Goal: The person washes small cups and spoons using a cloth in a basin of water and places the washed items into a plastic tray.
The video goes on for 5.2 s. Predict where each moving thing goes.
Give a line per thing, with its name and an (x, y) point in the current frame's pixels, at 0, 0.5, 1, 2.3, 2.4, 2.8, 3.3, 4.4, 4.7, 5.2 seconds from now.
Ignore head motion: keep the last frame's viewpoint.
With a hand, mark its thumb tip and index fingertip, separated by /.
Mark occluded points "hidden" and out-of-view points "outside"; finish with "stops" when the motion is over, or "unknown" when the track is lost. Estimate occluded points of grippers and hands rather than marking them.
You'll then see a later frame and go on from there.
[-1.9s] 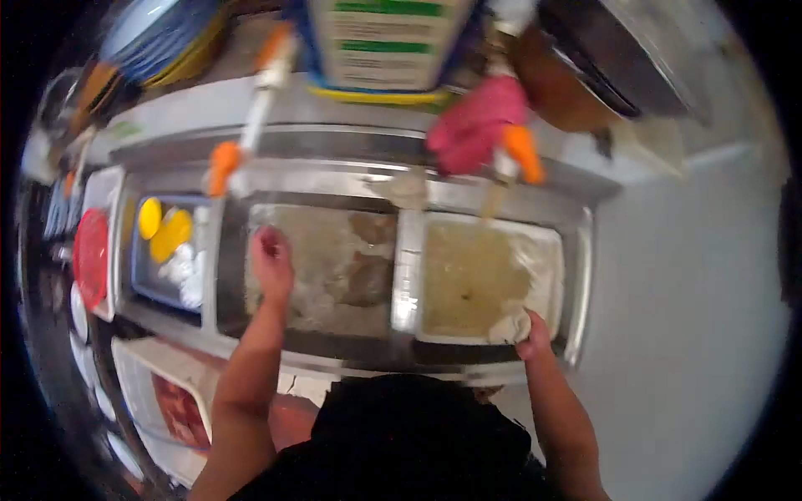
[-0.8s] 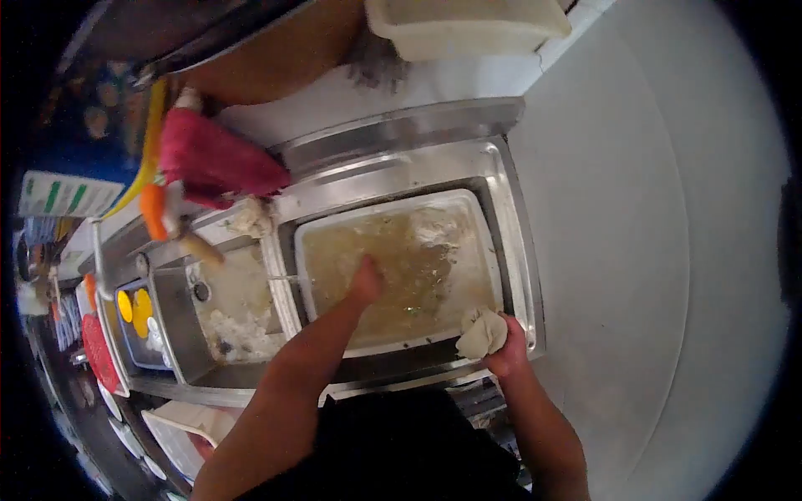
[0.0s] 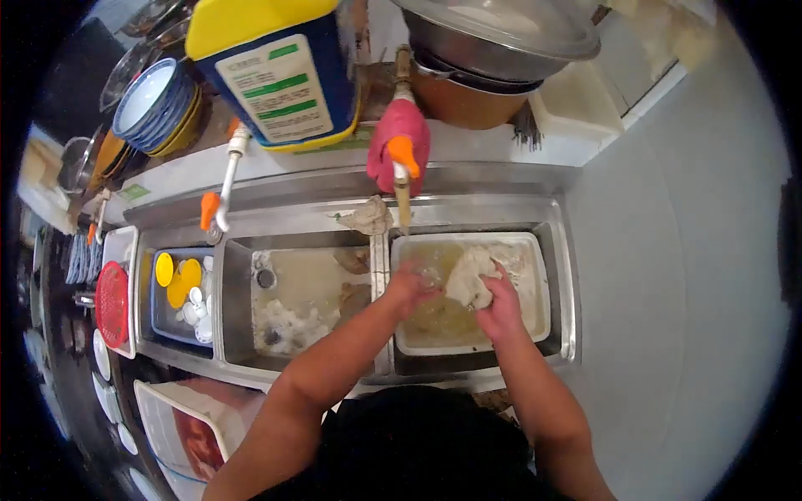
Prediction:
off-white dishcloth: (471, 277) (398, 258) (406, 254) (415, 252) (423, 254) (400, 237) (418, 242) (411, 253) (404, 257) (439, 259)
clear glass cup: (429, 277) (394, 250) (402, 248) (406, 243) (400, 248) (391, 243) (407, 251) (398, 250) (400, 243) (403, 251)
left hand: (426, 270)/(426, 261) (385, 239)/(386, 236) (393, 222)/(402, 225) (407, 255)/(397, 226) (408, 247)/(400, 224) (401, 246)/(405, 243) (411, 269)/(418, 260) (397, 227)/(408, 237) (392, 222)/(395, 229) (393, 229)/(409, 236)
right hand: (488, 276)/(482, 260) (387, 280)/(388, 259) (399, 267)/(395, 248) (405, 238)/(409, 228) (415, 231)/(411, 228) (400, 238)/(403, 231) (407, 225)/(410, 231) (409, 238)/(420, 232) (395, 254)/(393, 242) (435, 252)/(442, 243)

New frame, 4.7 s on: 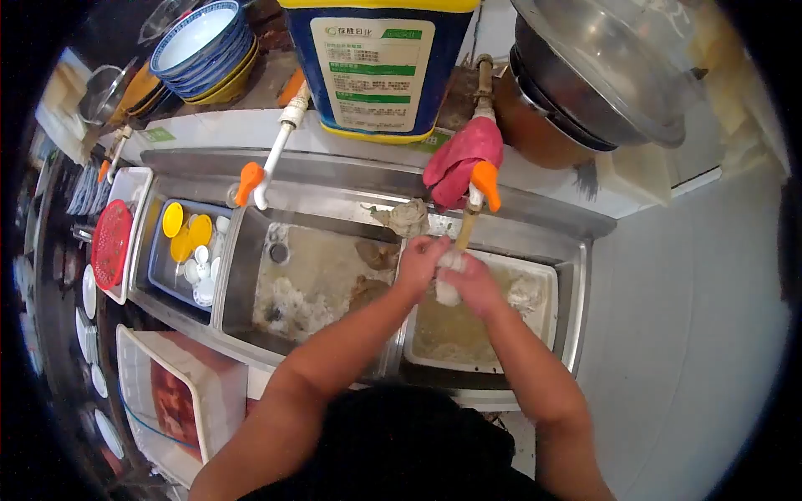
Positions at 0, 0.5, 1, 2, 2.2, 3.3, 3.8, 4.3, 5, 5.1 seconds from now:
off-white dishcloth: (449, 277) (479, 285) (492, 327) (435, 319) (473, 325) (556, 395) (554, 390) (528, 348) (446, 261) (443, 262)
clear glass cup: (444, 259) (440, 265) (378, 259) (178, 275) (174, 276) hidden hidden hidden hidden hidden
left hand: (442, 237)/(440, 243) (435, 241)/(448, 251) (384, 270)/(369, 242) (171, 280)/(177, 278) (173, 280)/(177, 280) (512, 333)/(511, 324) (526, 349)/(522, 335) (471, 312)/(482, 289) (433, 237)/(446, 243) (439, 240)/(448, 243)
right hand: (442, 273)/(440, 259) (477, 277)/(484, 269) (486, 316)/(497, 304) (435, 302)/(434, 304) (467, 306)/(471, 304) (572, 389)/(562, 384) (568, 383)/(559, 380) (540, 340)/(528, 335) (440, 269)/(455, 248) (446, 262)/(458, 248)

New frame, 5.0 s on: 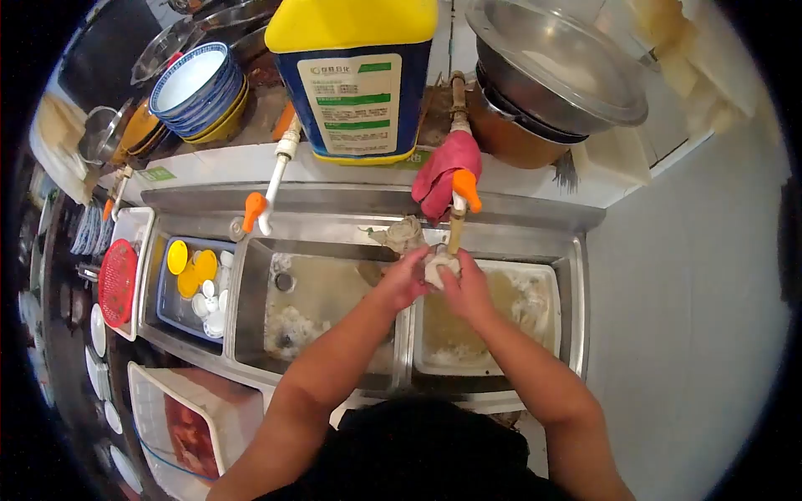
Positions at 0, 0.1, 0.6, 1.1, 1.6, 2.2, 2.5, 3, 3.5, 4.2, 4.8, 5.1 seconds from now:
off-white dishcloth: (441, 267) (439, 269) (436, 282) (436, 271) (434, 275) (448, 287) (451, 282) (435, 260) (436, 260) (434, 272) (451, 278) (448, 270)
clear glass cup: (430, 267) (432, 269) (441, 269) (432, 265) (436, 273) (431, 282) (429, 278) (428, 259) (431, 259) (431, 254) (443, 282) (432, 255)
left hand: (426, 246)/(440, 251) (432, 249)/(442, 252) (435, 251)/(438, 251) (429, 245)/(438, 248) (425, 255)/(432, 256) (427, 263)/(436, 267) (421, 254)/(435, 261) (429, 254)/(427, 268) (426, 255)/(431, 267) (416, 256)/(431, 251) (431, 253)/(431, 272) (411, 245)/(420, 253)
right hand: (436, 275)/(449, 255) (441, 268)/(451, 255) (434, 291)/(430, 268) (438, 293)/(428, 271) (433, 303)/(425, 289) (447, 283)/(441, 269) (448, 267)/(440, 258) (430, 251)/(430, 244) (443, 252)/(446, 242) (444, 263)/(447, 255) (453, 250)/(442, 257) (452, 263)/(454, 257)

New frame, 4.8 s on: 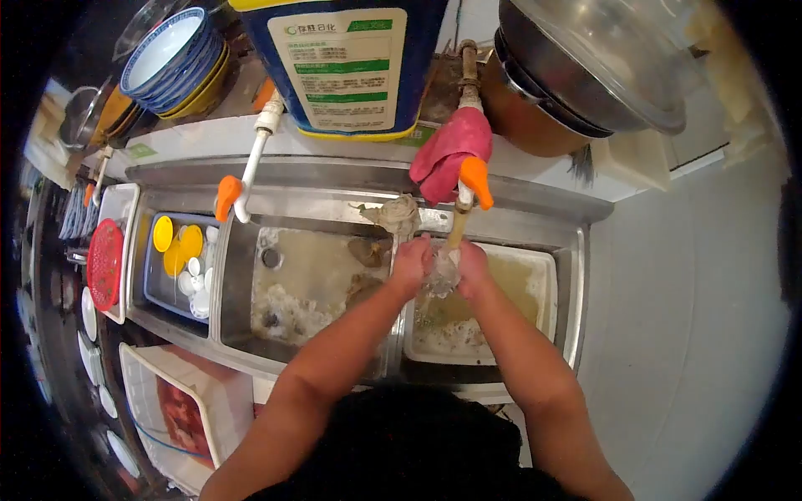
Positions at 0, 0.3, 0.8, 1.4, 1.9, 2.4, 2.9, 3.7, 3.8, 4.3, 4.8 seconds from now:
off-white dishcloth: (449, 268) (445, 261) (452, 262) (469, 254) (444, 268) (454, 269) (515, 310) (486, 332) (477, 331) (395, 315) (460, 324)
clear glass cup: (440, 274) (429, 242) (431, 249) (439, 264) (438, 261) (430, 267) (442, 269) (190, 295) (190, 295) (184, 298) hidden
left hand: (428, 242)/(427, 261) (406, 229)/(416, 239) (405, 222)/(413, 236) (421, 235)/(426, 242) (434, 246)/(435, 248) (416, 245)/(430, 250) (446, 285)/(435, 265) (176, 296)/(190, 294) (175, 297)/(189, 296) (174, 294)/(177, 295) (186, 267)/(187, 267)
right hand: (452, 238)/(439, 245) (450, 254)/(452, 246) (451, 260)/(455, 252) (466, 244)/(471, 237) (434, 265)/(450, 234) (446, 283)/(464, 243) (512, 298)/(522, 287) (489, 304)/(492, 294) (479, 304)/(482, 294) (391, 290)/(391, 283) (467, 307)/(464, 303)

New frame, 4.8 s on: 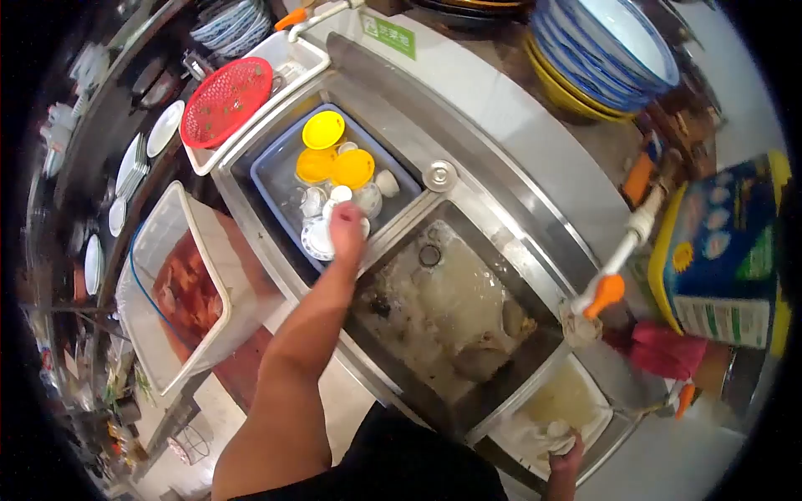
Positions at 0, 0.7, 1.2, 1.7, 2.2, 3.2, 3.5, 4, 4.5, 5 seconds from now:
off-white dishcloth: (554, 438) (580, 486) outside (561, 489) (566, 492) (565, 487) (575, 474) (593, 435) (612, 411) (595, 402)
crumpled beige rag: hidden hidden hidden (565, 447) (642, 414) stops
small white cup: hidden hidden hidden hidden hidden (574, 426) (577, 427) (598, 399) (594, 403) (590, 408)
left hand: (356, 208)/(354, 207) (554, 409)/(554, 395) (542, 441)/(544, 429) (596, 447)/(588, 443) (619, 422)/(618, 410) (570, 435)/(580, 416) (589, 422)/(579, 426) (596, 418)/(606, 376) (600, 382)/(602, 385) (605, 389)/(603, 389)
right hand: (571, 432)/(567, 425) (596, 491)/(596, 480) outside/(573, 493) (573, 486)/(570, 480) (578, 489)/(575, 484) (578, 483)/(576, 477) (591, 468)/(588, 463) (612, 432)/(608, 424) (610, 411)/(621, 400) (619, 386)/(612, 381)

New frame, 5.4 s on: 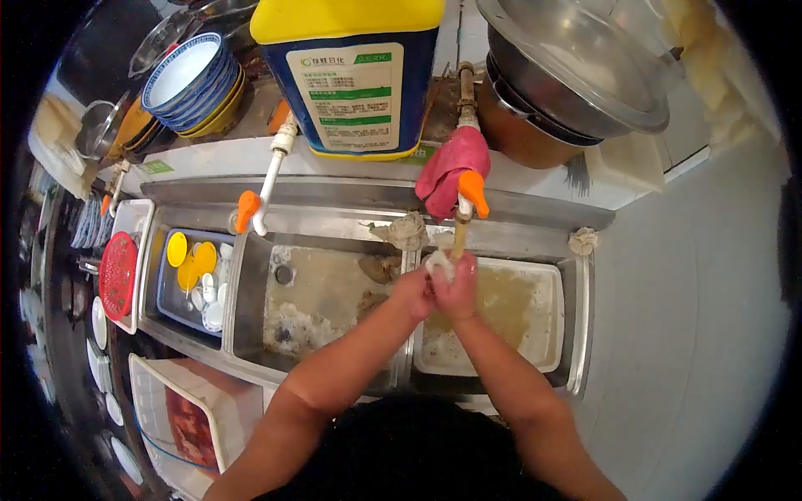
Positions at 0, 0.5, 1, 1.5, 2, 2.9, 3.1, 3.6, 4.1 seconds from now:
off-white dishcloth: (440, 264) (459, 265) (445, 293) (443, 295) (439, 291) (446, 295) (457, 288) (457, 304) (458, 309)
small white cup: (449, 285) (450, 287) (436, 261) (440, 283) (440, 283) (448, 276) (450, 262) (455, 277) (454, 284)
left hand: (432, 259)/(444, 262) (440, 260)/(452, 270) (439, 250)/(445, 251) (448, 260)/(453, 262) (453, 256)/(456, 258) (448, 256)/(455, 254) (453, 251)/(457, 243) (442, 256)/(449, 248) (443, 277)/(454, 271)
right hand: (438, 268)/(449, 255) (473, 247)/(466, 245) (433, 278)/(436, 266) (441, 301)/(438, 292) (440, 300)/(440, 290) (443, 290)/(439, 275) (449, 276)/(447, 263) (455, 293)/(453, 279) (455, 297)/(452, 283)

